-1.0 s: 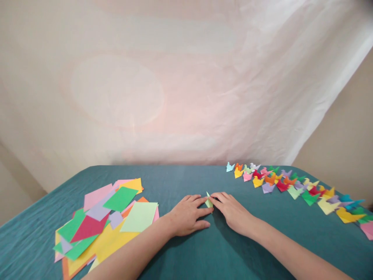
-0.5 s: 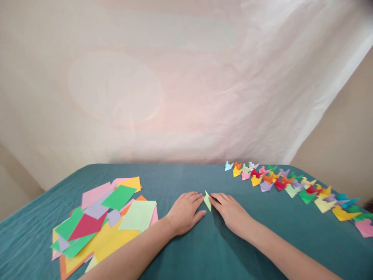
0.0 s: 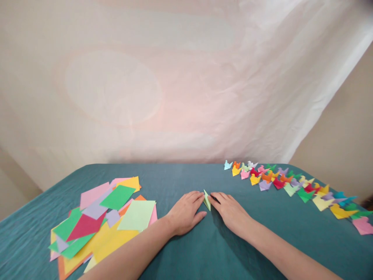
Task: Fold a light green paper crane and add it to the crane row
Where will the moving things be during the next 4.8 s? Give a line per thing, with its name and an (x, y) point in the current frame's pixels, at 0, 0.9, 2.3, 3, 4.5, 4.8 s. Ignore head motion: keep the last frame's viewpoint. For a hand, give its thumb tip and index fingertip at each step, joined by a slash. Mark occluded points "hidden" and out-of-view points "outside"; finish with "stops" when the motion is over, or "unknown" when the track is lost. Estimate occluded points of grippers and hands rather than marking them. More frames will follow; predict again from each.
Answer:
left hand: (207, 215)/(208, 198) (208, 218)/(212, 202) (203, 207)/(206, 200) (205, 208)/(209, 203) (206, 212)/(209, 198) (207, 213)/(209, 198)

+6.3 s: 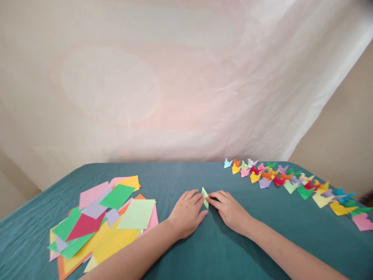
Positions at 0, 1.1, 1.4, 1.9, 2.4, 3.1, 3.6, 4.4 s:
left hand: (208, 212)/(208, 199) (207, 207)/(207, 192) (208, 206)/(207, 191) (207, 201)/(206, 188) (205, 207)/(209, 198) stops
right hand: (216, 206)/(204, 199) (218, 205)/(205, 200) (218, 205)/(205, 200) (217, 205)/(205, 200) (215, 205)/(204, 198) (217, 208)/(205, 203) (223, 210)/(204, 201) (223, 213)/(205, 209)

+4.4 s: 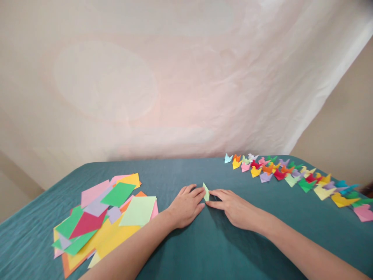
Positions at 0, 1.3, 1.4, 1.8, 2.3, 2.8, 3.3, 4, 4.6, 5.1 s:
left hand: (205, 205)/(209, 193) (206, 209)/(209, 193) (207, 210)/(209, 193) (206, 210)/(209, 194) (206, 210)/(209, 194) (206, 211)/(209, 194) (206, 203)/(209, 193) (207, 210)/(208, 199) (206, 206)/(207, 200) (206, 207)/(207, 204)
right hand: (223, 208)/(205, 204) (223, 199)/(209, 194) (223, 198)/(209, 193) (223, 198)/(209, 194) (222, 199)/(209, 195) (223, 199)/(206, 193) (218, 201)/(204, 193) (209, 197)/(207, 200) (207, 193)/(208, 195) (210, 193)/(209, 196)

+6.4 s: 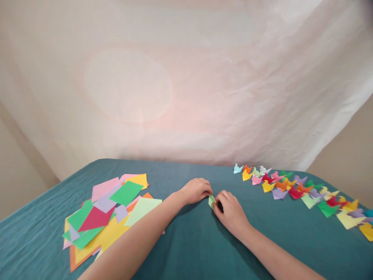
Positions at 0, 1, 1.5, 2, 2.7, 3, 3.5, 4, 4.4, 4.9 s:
light green folded origami paper: (212, 201) (212, 202) (212, 201) (212, 200) (214, 203) (216, 212) (223, 236) (223, 235) (223, 229) (223, 230)
left hand: (210, 193)/(211, 195) (210, 194)/(206, 197) (208, 197)/(212, 197) (206, 212)/(215, 204) (209, 213)/(216, 208) (216, 215)/(213, 205) (222, 235)/(224, 238) (223, 237)/(224, 236) (228, 246)/(221, 228) (227, 241)/(223, 234)
right hand: (216, 204)/(217, 206) (215, 204)/(216, 205) (215, 207)/(211, 205) (216, 208)/(211, 206) (212, 206)/(215, 204) (213, 214)/(214, 217) (226, 235)/(223, 244) (227, 232)/(227, 246) (227, 228)/(227, 242) (227, 230)/(226, 243)

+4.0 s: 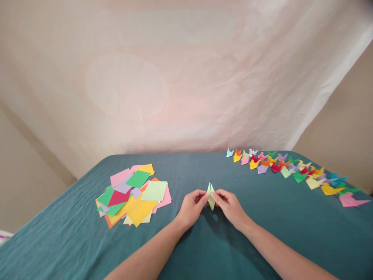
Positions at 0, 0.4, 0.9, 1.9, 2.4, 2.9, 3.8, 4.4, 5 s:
left hand: (210, 196)/(212, 197) (214, 202)/(211, 193) (213, 199)/(211, 196) (209, 195)/(210, 201) (209, 197)/(209, 202) (210, 198)/(209, 204) (211, 201)/(211, 207) (208, 193)/(207, 199) (207, 192)/(206, 199)

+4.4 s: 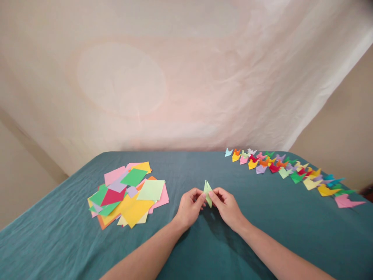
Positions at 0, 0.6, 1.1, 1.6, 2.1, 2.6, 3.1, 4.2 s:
light green folded origami paper: (208, 193) (208, 191) (206, 189) (205, 187) (209, 193) (208, 195) (212, 200) (211, 204)
left hand: (207, 194)/(206, 200) (207, 193)/(206, 199) (205, 191)/(204, 199) (203, 190)/(202, 197) (208, 194)/(207, 197) (206, 193)/(205, 200) (211, 201)/(214, 194) (214, 201)/(218, 201)
right hand: (211, 193)/(211, 200) (207, 197)/(209, 207) (205, 197)/(207, 207) (207, 195)/(209, 206) (212, 191)/(212, 196) (211, 192)/(211, 197) (210, 196)/(210, 203) (214, 192)/(210, 187)

